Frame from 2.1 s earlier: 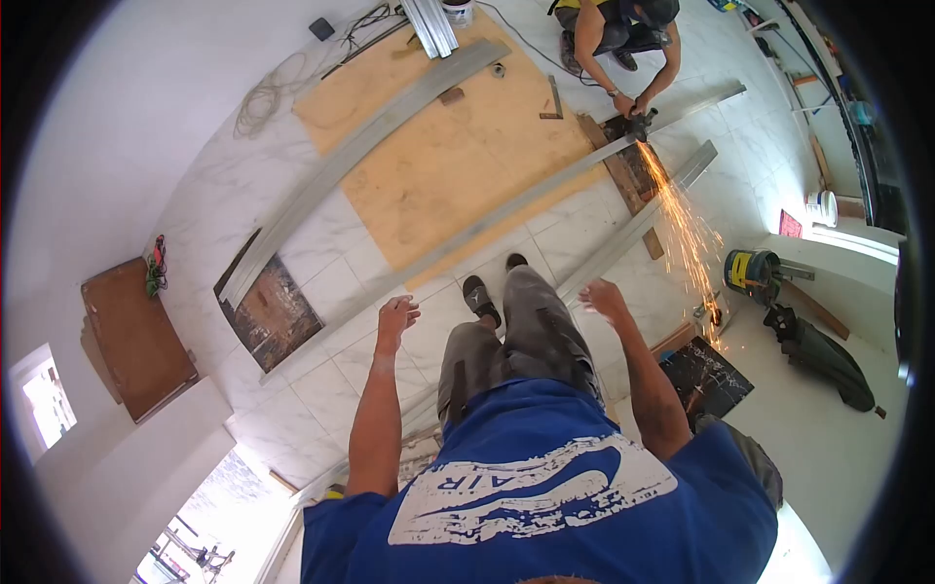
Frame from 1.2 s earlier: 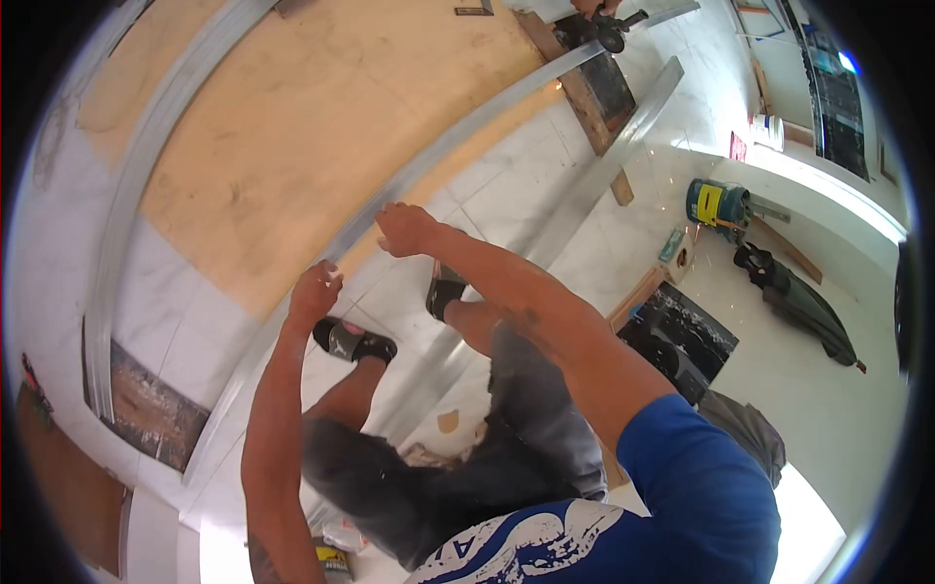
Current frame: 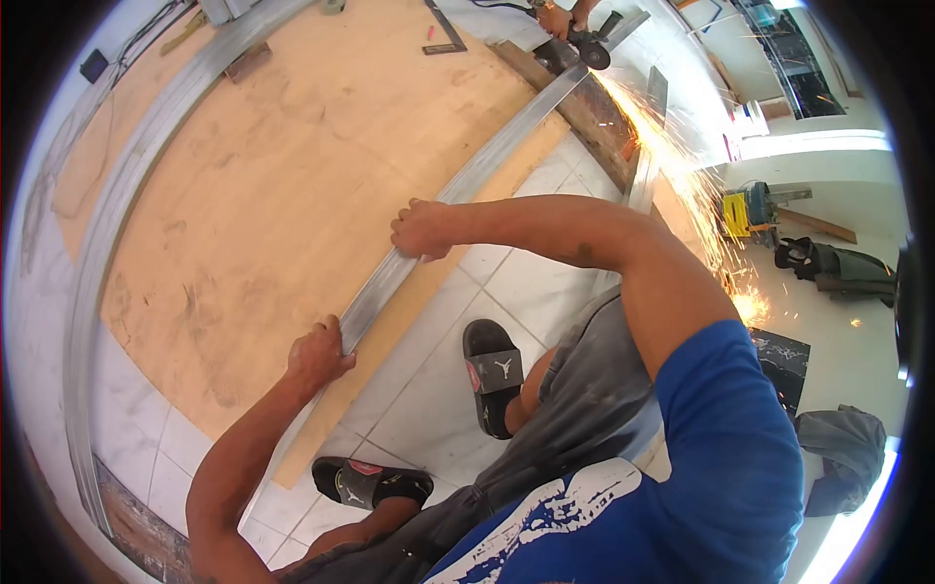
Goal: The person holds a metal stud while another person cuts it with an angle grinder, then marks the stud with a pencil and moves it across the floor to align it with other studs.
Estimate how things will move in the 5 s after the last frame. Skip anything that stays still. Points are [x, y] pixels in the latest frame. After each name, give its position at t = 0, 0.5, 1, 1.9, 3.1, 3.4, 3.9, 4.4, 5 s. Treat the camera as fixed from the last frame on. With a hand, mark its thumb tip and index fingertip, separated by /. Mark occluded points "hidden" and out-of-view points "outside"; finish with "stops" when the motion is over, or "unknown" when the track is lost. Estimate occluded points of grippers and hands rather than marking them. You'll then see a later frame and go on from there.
long silver metal stud: [397, 266] [412, 247] stops
right hand: [429, 258]/[408, 239] [451, 227]/[430, 212] [454, 228]/[434, 218] stops

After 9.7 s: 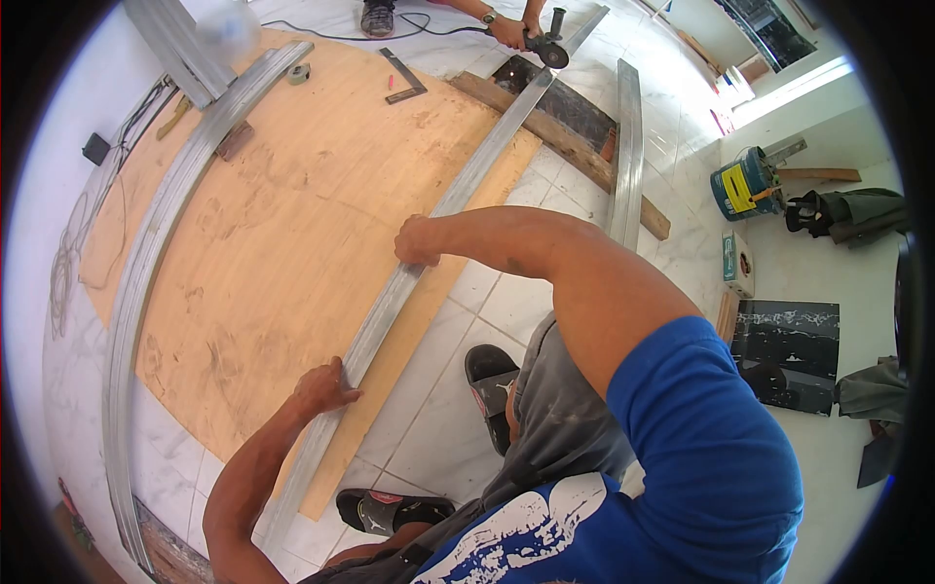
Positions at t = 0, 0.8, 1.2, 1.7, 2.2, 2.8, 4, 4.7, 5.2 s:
right hand: [438, 265]/[424, 257] [443, 266]/[428, 258] [439, 256]/[430, 257] [436, 261]/[429, 259] [436, 262]/[429, 260] [434, 271]/[427, 264] [392, 329]/[403, 288] [377, 337]/[390, 299] [387, 338]/[393, 301]

